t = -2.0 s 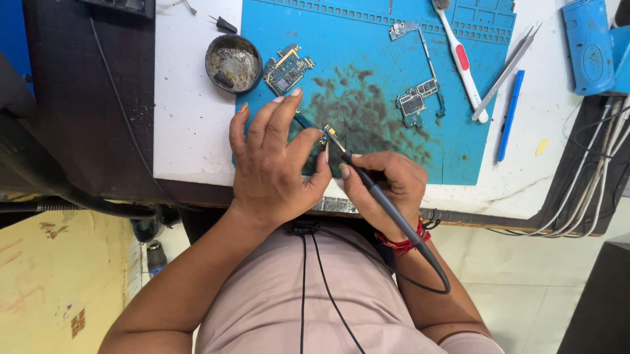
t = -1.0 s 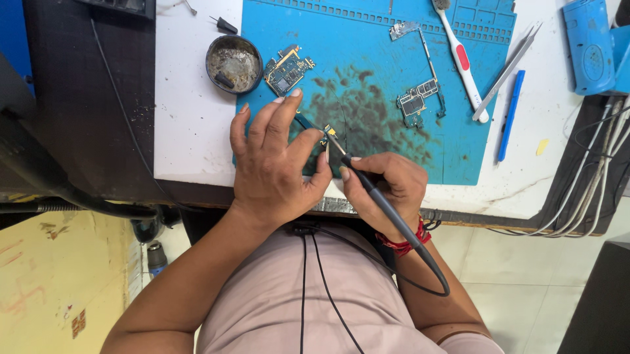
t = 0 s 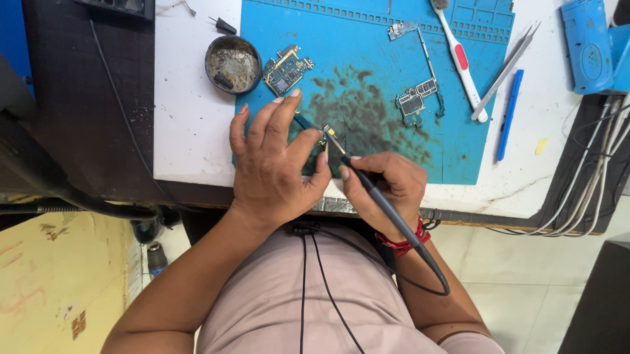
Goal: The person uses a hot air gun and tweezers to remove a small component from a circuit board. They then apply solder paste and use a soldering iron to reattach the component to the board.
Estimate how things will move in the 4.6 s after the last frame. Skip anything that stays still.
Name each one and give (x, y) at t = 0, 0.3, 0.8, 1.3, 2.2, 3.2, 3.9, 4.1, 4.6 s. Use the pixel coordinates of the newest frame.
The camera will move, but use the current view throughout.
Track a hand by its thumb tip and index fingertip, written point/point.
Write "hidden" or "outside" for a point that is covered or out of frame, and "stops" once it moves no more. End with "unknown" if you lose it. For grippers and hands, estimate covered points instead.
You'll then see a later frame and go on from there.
L-shaped blue circuit board with gold edges: (288, 76) (288, 76) (288, 76) (302, 71) (338, 57) stops
left hand: (323, 155)/(314, 138) (323, 155)/(314, 138) (323, 155)/(315, 135) (321, 157)/(323, 130) (250, 97)/(227, 69) (333, 153)/(326, 124) (317, 148)/(309, 137) stops
right hand: (347, 168)/(359, 162) (347, 166)/(359, 160) (354, 162)/(367, 155) (363, 157)/(372, 141) (358, 159)/(367, 142) (356, 160)/(367, 144) (348, 163)/(360, 152) (345, 162)/(355, 151) (342, 163)/(352, 153)

